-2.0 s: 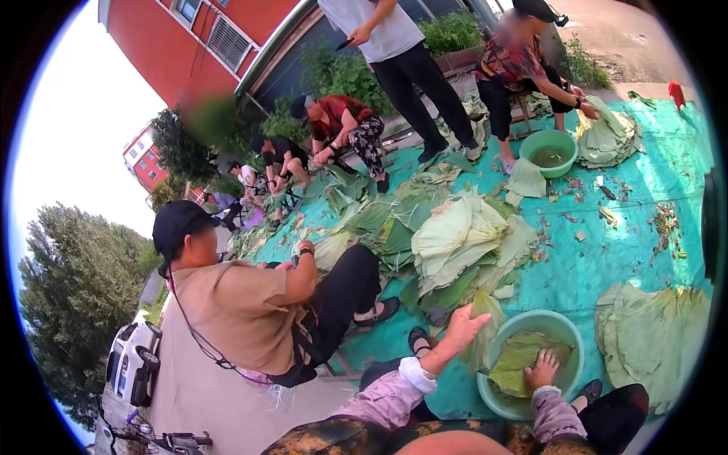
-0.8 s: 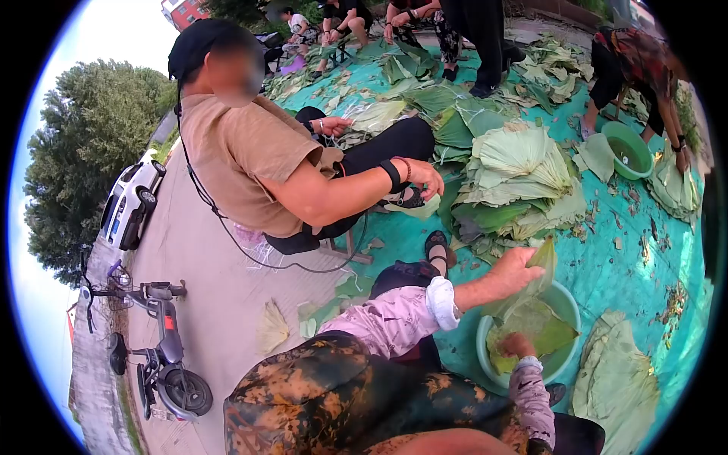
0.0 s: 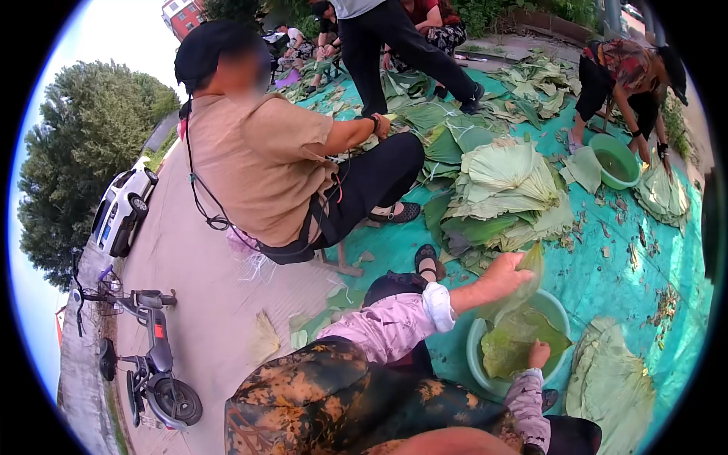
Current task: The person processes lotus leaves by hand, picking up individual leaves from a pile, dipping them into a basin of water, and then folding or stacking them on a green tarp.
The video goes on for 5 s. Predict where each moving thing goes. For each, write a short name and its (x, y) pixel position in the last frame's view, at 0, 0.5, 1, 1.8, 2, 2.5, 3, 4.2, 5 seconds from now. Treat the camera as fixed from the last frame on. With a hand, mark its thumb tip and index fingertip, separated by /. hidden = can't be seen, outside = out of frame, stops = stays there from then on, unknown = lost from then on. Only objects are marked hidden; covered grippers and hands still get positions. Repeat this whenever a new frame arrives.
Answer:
pale green folded lotus leaf: (521, 284) (519, 277) (520, 278) (516, 289) (515, 292) (497, 291) (491, 290) (505, 283) (507, 310)
olive green folded lotus leaf: (521, 341) (511, 341) (514, 348) (513, 344) (509, 341) (508, 342) (530, 340) (538, 333) (514, 312)
left hand: (529, 275)/(533, 268) (528, 272)/(531, 266) (527, 272)/(528, 267) (529, 266)/(527, 257) (531, 270)/(533, 261) (527, 262)/(529, 255) (524, 255)/(528, 250) (529, 261)/(531, 254) (547, 291)/(549, 290)
right hand: (535, 340)/(537, 344) (527, 342)/(532, 345) (550, 352)/(538, 358) (544, 347)/(541, 357) (536, 345)/(533, 354) (533, 350)/(533, 352) (554, 333)/(559, 335) (564, 328)/(570, 328) (532, 305)/(555, 293)

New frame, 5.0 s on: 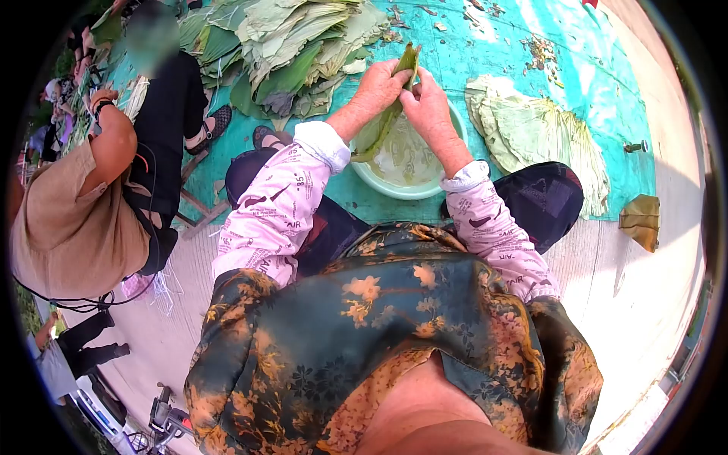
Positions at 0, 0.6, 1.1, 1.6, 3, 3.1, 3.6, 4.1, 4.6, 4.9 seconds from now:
pale green folded lotus leaf: (379, 117) (397, 115) (403, 138) (415, 117) (417, 105) (428, 105) (547, 158) (538, 168) (527, 158) (527, 158)
olive green folded lotus leaf: (387, 114) (400, 117) (408, 137) (419, 119) hidden hidden hidden hidden hidden hidden
left hand: (407, 71)/(408, 71) (401, 90)/(408, 79) (403, 114)/(410, 100) (388, 103)/(393, 92) (394, 102)/(394, 89) (406, 107)/(407, 93) (536, 134)/(537, 125) (520, 168)/(542, 150) (513, 181)/(534, 165) (516, 176)/(527, 159)
right hand: (400, 92)/(418, 69) (421, 95)/(433, 64) (430, 104)/(424, 89) (439, 110)/(431, 92) (458, 109)/(451, 94) (472, 109)/(469, 97) (582, 169)/(581, 160) (574, 178)/(579, 180) (552, 151)/(571, 142) (550, 152)/(569, 144)

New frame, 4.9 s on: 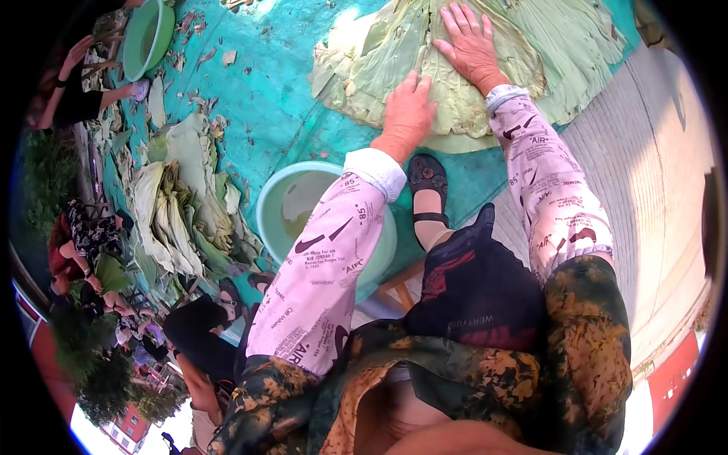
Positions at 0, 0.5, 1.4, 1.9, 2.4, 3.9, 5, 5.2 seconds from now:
left hand: (434, 108)/(426, 78) (338, 247)/(329, 229) outside/(275, 452) outside outside outside outside outside
right hand: (440, 41)/(448, 8) (441, 38)/(442, 9) (410, 49)/(391, 16) (283, 327)/(255, 329) (274, 312)/(250, 312) (256, 314)/(236, 298) (139, 285)/(146, 260) (131, 253)/(142, 232)

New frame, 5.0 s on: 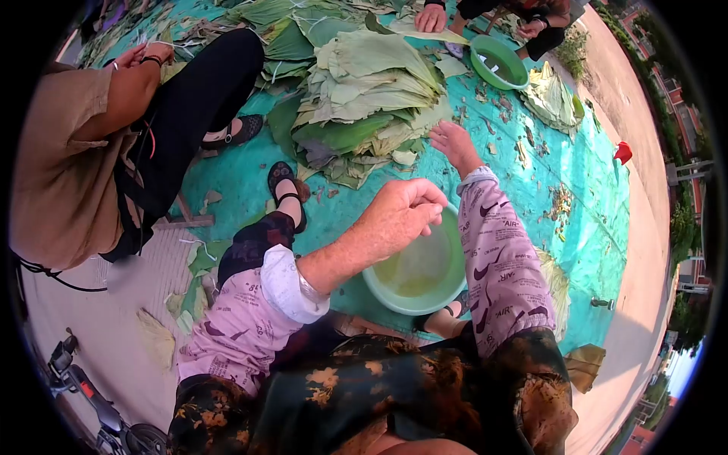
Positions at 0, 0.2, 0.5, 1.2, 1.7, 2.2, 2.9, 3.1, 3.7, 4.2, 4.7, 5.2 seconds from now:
bunch of pale fan-shaped lotus leaves: (375, 77) (375, 77) (375, 77) (375, 77) (375, 77) (375, 77) (370, 78) (371, 77) (381, 88) (382, 98) (380, 97) (388, 112)
right hand: (440, 122)/(437, 123) (435, 106)/(431, 110) (426, 113)/(423, 119) (431, 99)/(422, 104) (424, 94)/(418, 95) (418, 100)/(412, 101) (385, 83)/(385, 83) (392, 83)/(392, 83) (433, 109)/(426, 114) (427, 95)/(423, 96) (420, 93)/(418, 90) (431, 103)/(425, 99)

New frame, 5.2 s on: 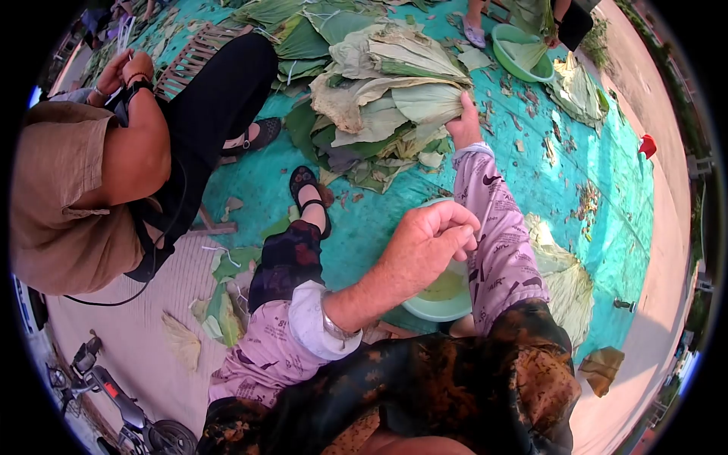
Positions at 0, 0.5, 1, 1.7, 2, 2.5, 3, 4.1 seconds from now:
bunch of pale fan-shaped lotus leaves: (414, 107) (432, 105) (487, 112) (565, 97) (574, 122) (570, 130) (468, 34) (418, 132)
bunch of dark green and dried lotus leaves: (381, 61) (381, 61) (381, 61) (381, 61) (416, 64) (390, 49) (271, 121) (453, 247)
left hand: (471, 230)/(479, 228) (473, 224)/(479, 223) (460, 196)/(466, 194) (422, 133)/(414, 101) (419, 100)/(419, 58) (383, 46)/(377, 40) (257, 117)/(235, 97) (459, 220)/(457, 196)
right hand: (462, 89)/(456, 84) (485, 95)/(482, 93) (535, 114)/(534, 111) (618, 128)/(610, 119) (624, 155)/(618, 146) (616, 161)/(609, 151) (534, 46)/(523, 35) (494, 221)/(486, 190)

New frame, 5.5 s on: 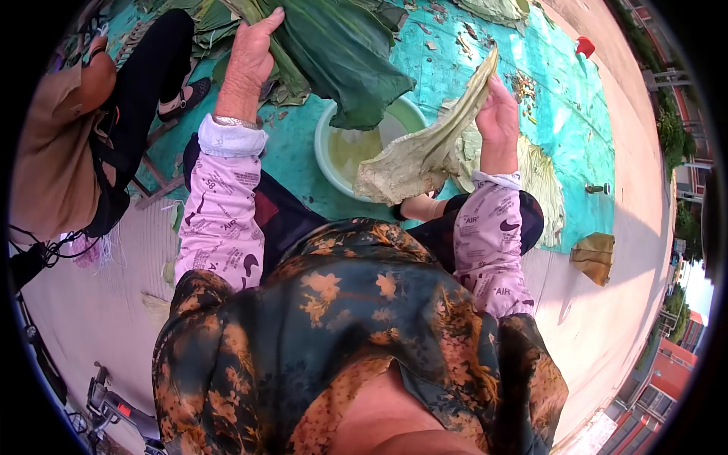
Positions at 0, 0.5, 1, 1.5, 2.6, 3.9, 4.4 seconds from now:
bunch of dark green and dried lotus leaves: (324, 45) (344, 111) (353, 123) (332, 114) (315, 84) stops
tan dried folded lotus leaf: (432, 148) (441, 103) (418, 97) (395, 101) (385, 154) stops
left hand: (278, 11)/(283, 3) (373, 68)/(387, 69) (384, 77)/(383, 72) (358, 60)/(352, 61) (302, 10)/(305, 10) (293, 10)/(295, 10) (301, 4)/(305, 3)
right hand: (493, 78)/(486, 65) (471, 58)/(476, 44) (433, 82)/(426, 69) (398, 105)/(394, 98) (372, 159)/(386, 137) (348, 164)/(346, 160) (378, 178)/(379, 176)

